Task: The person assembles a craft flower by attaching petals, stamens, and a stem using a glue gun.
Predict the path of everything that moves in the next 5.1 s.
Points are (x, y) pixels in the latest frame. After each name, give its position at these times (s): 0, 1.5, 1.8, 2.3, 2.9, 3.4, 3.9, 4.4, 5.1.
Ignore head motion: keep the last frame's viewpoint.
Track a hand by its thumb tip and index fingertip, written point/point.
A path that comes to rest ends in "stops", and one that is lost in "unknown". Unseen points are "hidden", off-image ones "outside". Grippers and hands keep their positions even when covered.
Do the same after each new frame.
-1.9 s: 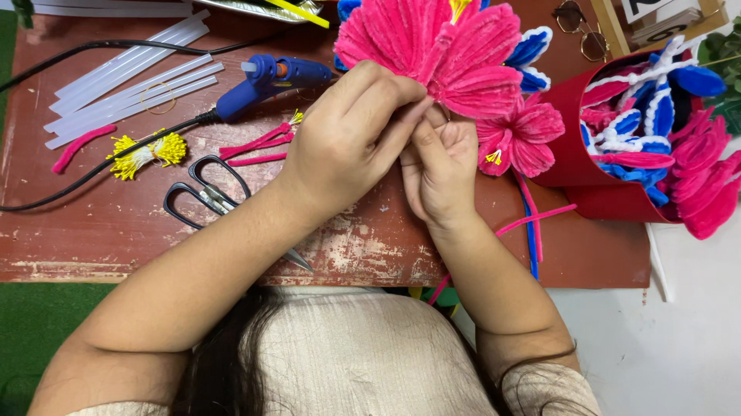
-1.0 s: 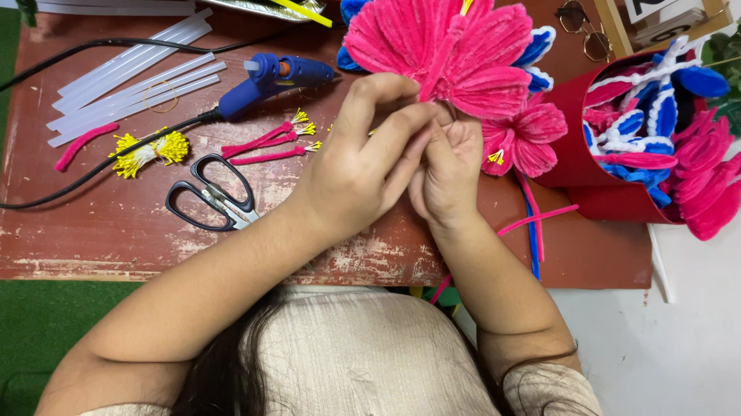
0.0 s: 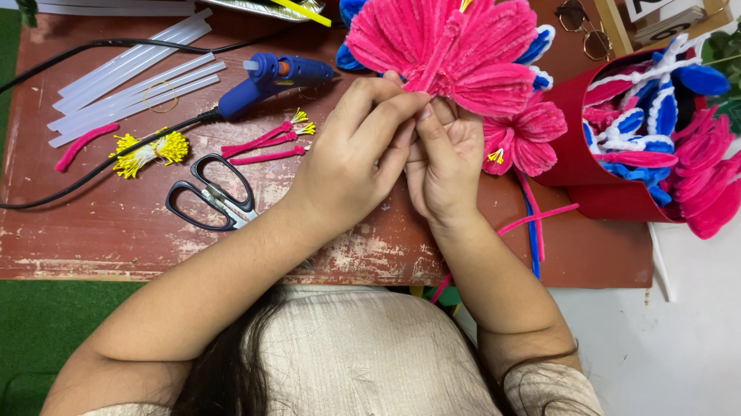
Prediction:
large pink pipe-cleaner flower: (441, 58) (437, 59) (438, 61) (445, 63) (453, 65) stops
left hand: (412, 122)/(422, 97) (412, 119)/(427, 85) (409, 121)/(424, 88) (419, 46)/(413, 45) (430, 51)/(413, 65) (435, 58)/(416, 71) (432, 58)/(415, 68) (434, 54)/(418, 63) (429, 65)/(418, 57)
right hand: (421, 111)/(437, 78) (422, 112)/(433, 89) (421, 108)/(426, 91) (413, 107)/(426, 104) (416, 110)/(421, 96) (417, 116)/(410, 111) (419, 109)/(408, 126) (421, 106)/(417, 125) (417, 105)/(416, 129)

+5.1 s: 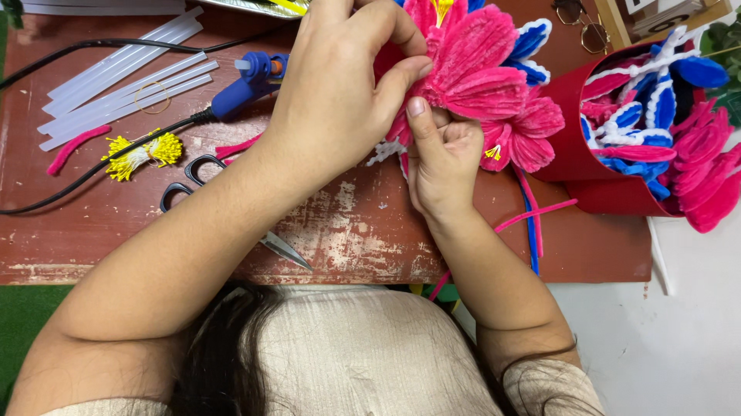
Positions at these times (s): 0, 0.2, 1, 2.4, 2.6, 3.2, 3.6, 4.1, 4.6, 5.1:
large pink pipe-cleaner flower: (448, 64) (449, 64) (428, 65) (424, 82) (424, 83) (420, 69) (415, 69) (416, 77) (410, 74) (409, 75)
left hand: (424, 62)/(412, 54) (425, 61)/(409, 51) (344, 111)/(317, 70) (382, 109)/(383, 81) (385, 110)/(388, 91) (375, 96)/(379, 59) (375, 99)/(369, 60) (380, 115)/(376, 67) (376, 127)/(366, 65) (370, 116)/(361, 70)
right hand: (413, 102)/(412, 127) (413, 102)/(410, 117) (422, 108)/(419, 126) (405, 119)/(418, 100) (406, 123)/(414, 106) (400, 122)/(407, 133) (432, 108)/(413, 107) (404, 124)/(419, 81) (395, 124)/(402, 99) (379, 126)/(375, 123)

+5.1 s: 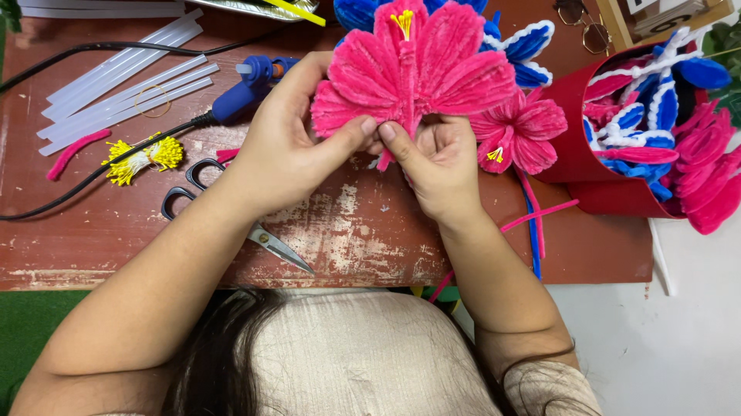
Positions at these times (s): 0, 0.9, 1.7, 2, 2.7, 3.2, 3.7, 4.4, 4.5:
left hand: (373, 120)/(364, 74) (364, 108)/(352, 74) (390, 143)/(377, 91) (381, 132)/(366, 100) (375, 130)/(366, 116) (362, 120)/(353, 95) (364, 108)/(346, 76) (363, 133)/(363, 94) (360, 124)/(365, 97)
right hand: (382, 129)/(378, 126) (400, 122)/(384, 130) (406, 124)/(411, 96) (423, 131)/(399, 167) (382, 144)/(385, 116) (384, 129)/(390, 102) (379, 133)/(382, 107) (402, 122)/(420, 85) (400, 123)/(420, 85)

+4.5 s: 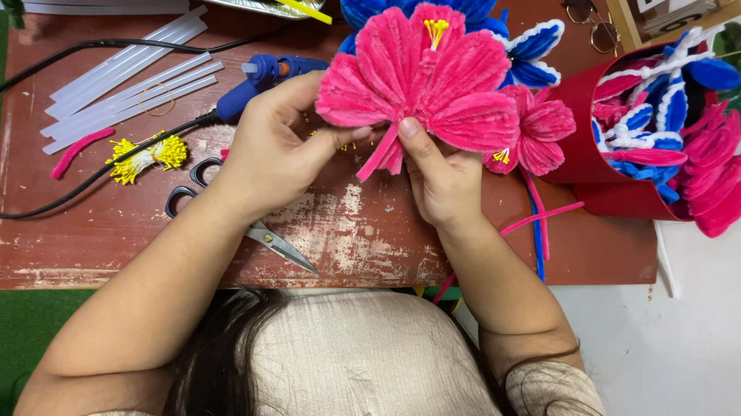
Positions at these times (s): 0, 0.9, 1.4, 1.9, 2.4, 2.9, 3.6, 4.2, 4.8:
large pink pipe-cleaner flower: (417, 83) (408, 96) (402, 96) (399, 96) (395, 93) (380, 79) (365, 59) (372, 74) (387, 92)
left hand: (366, 126)/(372, 98) (372, 123)/(377, 87) (364, 121)/(374, 93) (385, 136)/(373, 79) (379, 140)/(369, 118) (377, 126)/(371, 100) (359, 111)/(347, 84) (358, 127)/(351, 113) (364, 135)/(359, 112)
right hand: (406, 124)/(427, 86) (393, 149)/(400, 129) (392, 142)/(393, 119) (384, 143)/(375, 154) (382, 146)/(373, 144) (437, 144)/(499, 61) (372, 155)/(387, 158) (435, 154)/(397, 149) (356, 181)/(364, 177)

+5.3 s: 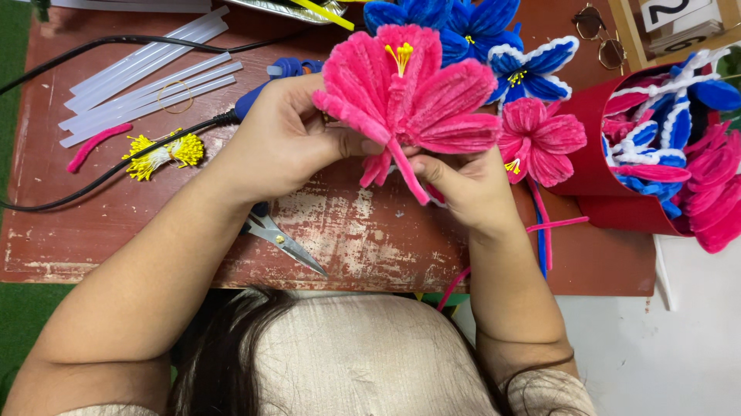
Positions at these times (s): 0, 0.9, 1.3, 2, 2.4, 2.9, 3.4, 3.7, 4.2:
large pink pipe-cleaner flower: (405, 98) (418, 127) (426, 153) (424, 167) (423, 184) (421, 183) (417, 184) (411, 179) (416, 126)
left hand: (383, 142)/(383, 125) (385, 140)/(396, 134) (392, 151)/(406, 133) (385, 158)/(399, 147) (387, 166)/(392, 165) (385, 165)/(387, 165) (375, 164)/(378, 174) (388, 163)/(378, 176) (384, 149)/(384, 149)
right hand: (411, 162)/(409, 144) (414, 161)/(427, 133) (417, 180)/(466, 128) (412, 181)/(445, 149) (402, 174)/(429, 146) (409, 173)/(429, 151) (413, 170)/(428, 154) (407, 165)/(420, 154) (400, 152)/(410, 146)

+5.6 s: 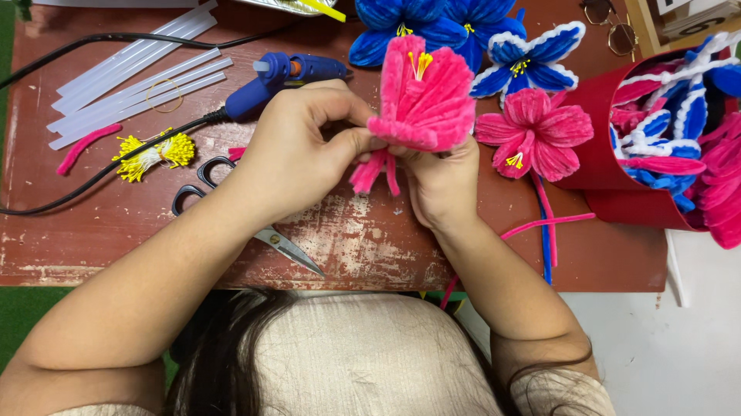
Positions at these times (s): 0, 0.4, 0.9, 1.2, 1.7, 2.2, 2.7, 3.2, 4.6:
large pink pipe-cleaner flower: (421, 102) (414, 126) (407, 148) (405, 153) (402, 166) (396, 155) (397, 147) (421, 92) (403, 107)
left hand: (379, 136)/(384, 136) (362, 140)/(374, 145) (352, 144)/(359, 157) (341, 150)/(354, 158) (356, 146)/(336, 136) (364, 143)/(342, 137) (361, 145)/(340, 131) (363, 121)/(371, 107) (404, 140)/(408, 102)
right hand: (390, 142)/(401, 132) (392, 149)/(407, 132) (396, 167)/(411, 146) (397, 174)/(413, 149) (397, 170)/(412, 146) (386, 178)/(401, 167) (384, 165)/(394, 159) (404, 133)/(394, 125) (388, 140)/(381, 143)

